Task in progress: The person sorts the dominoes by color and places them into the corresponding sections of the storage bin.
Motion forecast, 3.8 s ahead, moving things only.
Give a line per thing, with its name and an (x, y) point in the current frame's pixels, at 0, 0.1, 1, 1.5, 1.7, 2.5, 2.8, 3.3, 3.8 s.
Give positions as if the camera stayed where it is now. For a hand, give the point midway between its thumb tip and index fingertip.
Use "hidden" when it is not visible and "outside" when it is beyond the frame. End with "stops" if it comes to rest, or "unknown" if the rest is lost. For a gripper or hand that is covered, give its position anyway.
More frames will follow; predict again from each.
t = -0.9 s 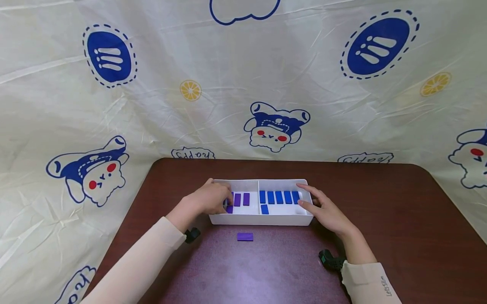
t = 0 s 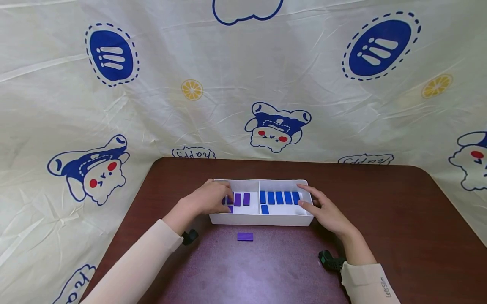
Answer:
left hand: (241, 206) (241, 205) (241, 204) (243, 212) (244, 215) (249, 232) (252, 234) stops

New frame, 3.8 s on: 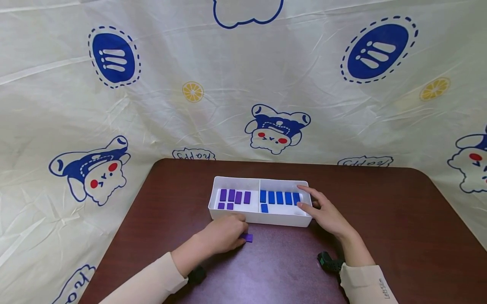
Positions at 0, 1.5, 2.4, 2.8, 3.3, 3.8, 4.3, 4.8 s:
purple domino: (247, 238) (247, 227) (245, 219) (244, 218) (244, 213) (244, 207) (243, 203) (244, 202)
left hand: (253, 237) (254, 227) (252, 219) (252, 218) (252, 214) (251, 208) (251, 203) (251, 202)

